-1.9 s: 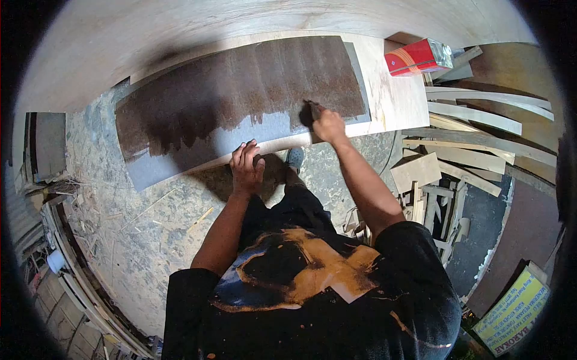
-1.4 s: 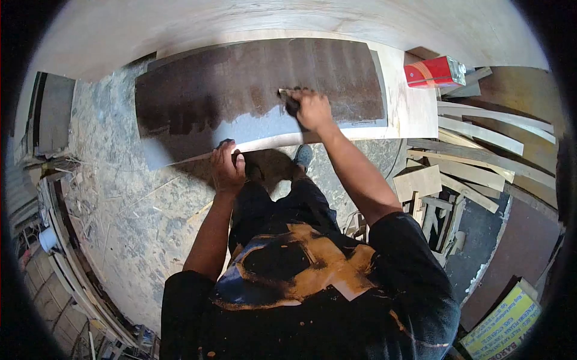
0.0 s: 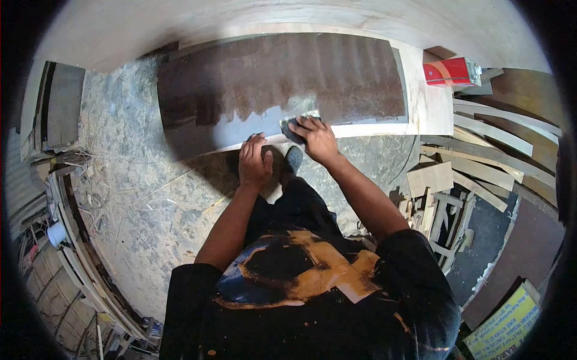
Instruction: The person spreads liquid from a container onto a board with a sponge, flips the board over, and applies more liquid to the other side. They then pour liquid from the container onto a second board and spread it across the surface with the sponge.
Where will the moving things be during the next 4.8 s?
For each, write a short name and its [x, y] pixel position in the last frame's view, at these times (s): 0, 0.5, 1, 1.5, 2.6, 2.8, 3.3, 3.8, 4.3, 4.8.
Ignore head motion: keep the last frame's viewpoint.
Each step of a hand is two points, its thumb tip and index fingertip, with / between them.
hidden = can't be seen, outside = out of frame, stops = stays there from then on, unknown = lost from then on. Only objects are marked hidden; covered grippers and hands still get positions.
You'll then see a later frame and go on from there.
flat dark glue spreader (sponge): [296, 125] [311, 105] [284, 104] [277, 90] [246, 117] [256, 98] [231, 144] [294, 134] [250, 146] [220, 132]
left hand: [268, 151]/[263, 140] [263, 156]/[262, 141] [241, 161]/[241, 152] [172, 161]/[170, 156] [171, 159]/[171, 151] [171, 159]/[170, 152] [171, 160]/[170, 153] [165, 149]/[164, 141] [168, 147]/[168, 138] [174, 157]/[172, 147]
right hand: [305, 137]/[292, 125] [324, 112]/[309, 100] [299, 112]/[284, 97] [295, 99]/[281, 86] [260, 128]/[248, 117] [266, 108]/[269, 97] [245, 161]/[238, 147] [297, 138]/[301, 129] [255, 162]/[254, 147] [227, 145]/[219, 128]

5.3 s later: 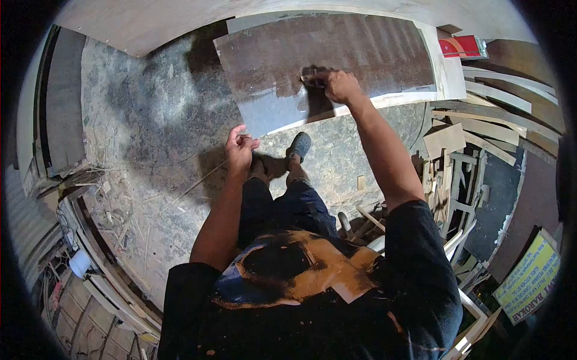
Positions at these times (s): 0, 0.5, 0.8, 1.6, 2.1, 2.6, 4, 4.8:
flat dark glue spreader (sponge): [315, 79] [309, 115] [285, 83] [289, 112] [264, 94] [262, 85] [273, 111] [259, 100]
left hand: [247, 137]/[244, 126] [249, 135]/[245, 126] [249, 135]/[246, 125] [251, 136]/[247, 126] [249, 139]/[247, 128] [254, 142]/[248, 128] [233, 92]/[233, 88] [226, 168]/[227, 165]
right hand: [329, 86]/[314, 76] [323, 126]/[309, 114] [298, 97]/[286, 79] [302, 122]/[297, 113] [278, 112]/[267, 93] [277, 100]/[268, 87] [285, 117]/[273, 108] [271, 113]/[255, 100]

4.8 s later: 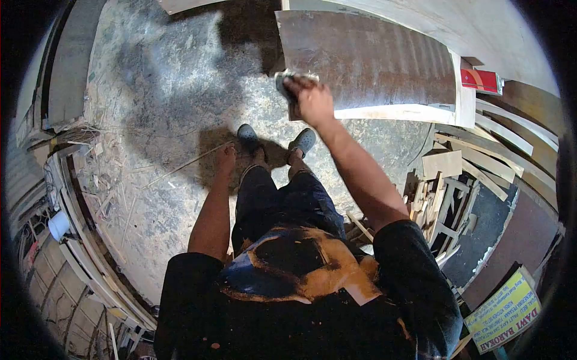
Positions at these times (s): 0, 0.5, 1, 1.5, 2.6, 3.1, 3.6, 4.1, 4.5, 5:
brown glue-coated laminate sheet: [370, 63] [370, 63] [370, 63] [377, 58] [376, 69] [383, 68] stops
flat dark glue spreader (sponge): [291, 85] [301, 71] [306, 136] [359, 77] [308, 16] [273, 23] [254, 26] [291, 46] [301, 30] [291, 37]
left hand: [232, 148]/[234, 146] [221, 151]/[224, 150] [234, 144]/[236, 142] [290, 78]/[286, 71] [304, 109]/[303, 107] [299, 110]/[300, 111] [233, 145]/[239, 144] [217, 172]/[221, 174] [217, 166]/[222, 166] [225, 163]/[229, 162]
right hand: [301, 100]/[287, 83] [310, 81]/[305, 68] [315, 145]/[307, 130] [360, 84]/[355, 74] [300, 27]/[309, 16] [274, 32]/[282, 29] [266, 39]/[271, 32] [311, 50]/[291, 44] [312, 35]/[307, 24] [289, 45]/[301, 41]

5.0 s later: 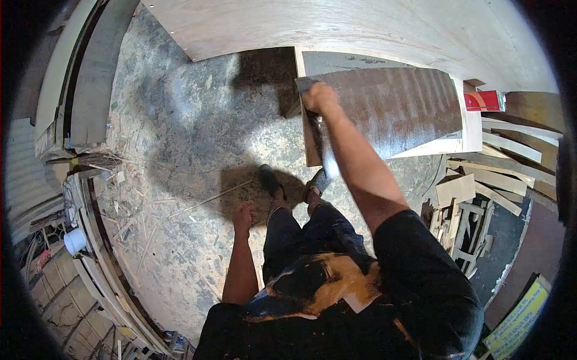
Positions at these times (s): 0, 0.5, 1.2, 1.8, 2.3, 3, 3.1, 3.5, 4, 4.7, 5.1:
flat dark glue spreader (sponge): [306, 87] [273, 51] [333, 87] [397, 118] [318, 83] [315, 55] [315, 63] [323, 102] [332, 124] [364, 206] [409, 223]
left hand: [248, 204]/[251, 203] [222, 208]/[228, 207] [307, 130]/[304, 122] [291, 78]/[290, 79] [243, 72]/[247, 70] [208, 86]/[212, 86] [214, 91]/[219, 90] [227, 130]/[230, 126] [280, 176]/[285, 175] [318, 164]/[316, 166] [336, 165]/[335, 167]
right hand: [304, 96]/[314, 91] [280, 50]/[284, 51] [345, 91]/[342, 95] [391, 124]/[387, 122] [296, 96]/[306, 99] [320, 76]/[316, 69] [325, 82]/[318, 74] [324, 114]/[319, 113] [333, 129]/[327, 128] [361, 216]/[352, 203] [395, 226]/[398, 214]

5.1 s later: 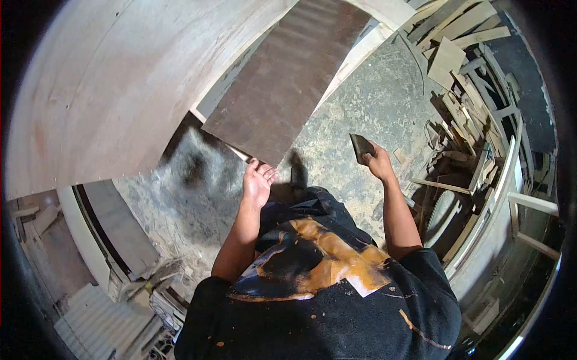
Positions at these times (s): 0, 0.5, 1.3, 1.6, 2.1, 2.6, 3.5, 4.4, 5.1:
brown glue-coated laminate sheet: [287, 79] [284, 63] [311, 25] [289, 43] [280, 58] [542, 210] hidden hidden hidden
flat dark glue spreader (sponge): [362, 148] [368, 152] [318, 83] stops
left hand: [257, 162]/[264, 161] [242, 132]/[252, 116] [303, 49]/[293, 26] [290, 107]/[295, 39] [168, 201]/[190, 129] [368, 255]/[446, 226] unknown
right hand: [366, 157]/[362, 144] [376, 154]/[371, 155] [347, 69]/[344, 69] [403, 49]/[377, 36] [438, 60]/[414, 34] unknown

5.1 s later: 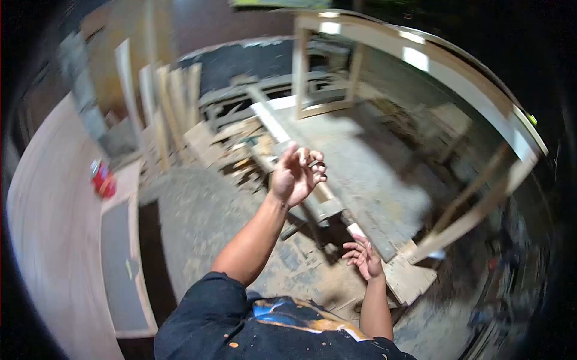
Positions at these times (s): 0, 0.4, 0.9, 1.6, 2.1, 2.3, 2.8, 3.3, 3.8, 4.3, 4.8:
flat dark glue spreader (sponge): [133, 268] [133, 268] [133, 268] [132, 269] [132, 277] [112, 267] [119, 185] [127, 193] [127, 192] [129, 236] [139, 292]
left hand: [292, 145]/[302, 162] [211, 230]/[210, 238] [140, 284]/[143, 286] [134, 302]/[137, 302] [133, 301]/[135, 301] [128, 297]/[131, 297] [124, 272]/[128, 272] [119, 262]/[122, 260] [119, 268]/[122, 268] [146, 289]/[151, 288] [183, 338]/[188, 336]
right hand: [371, 245]/[354, 236] [245, 222]/[237, 221] [139, 244]/[141, 248] [130, 260]/[130, 255] [129, 270]/[131, 267] [112, 260]/[111, 258] [119, 182]/[117, 176] [127, 192]/[123, 195] [127, 189]/[124, 190] [129, 232]/[123, 233] [136, 287]/[133, 287]

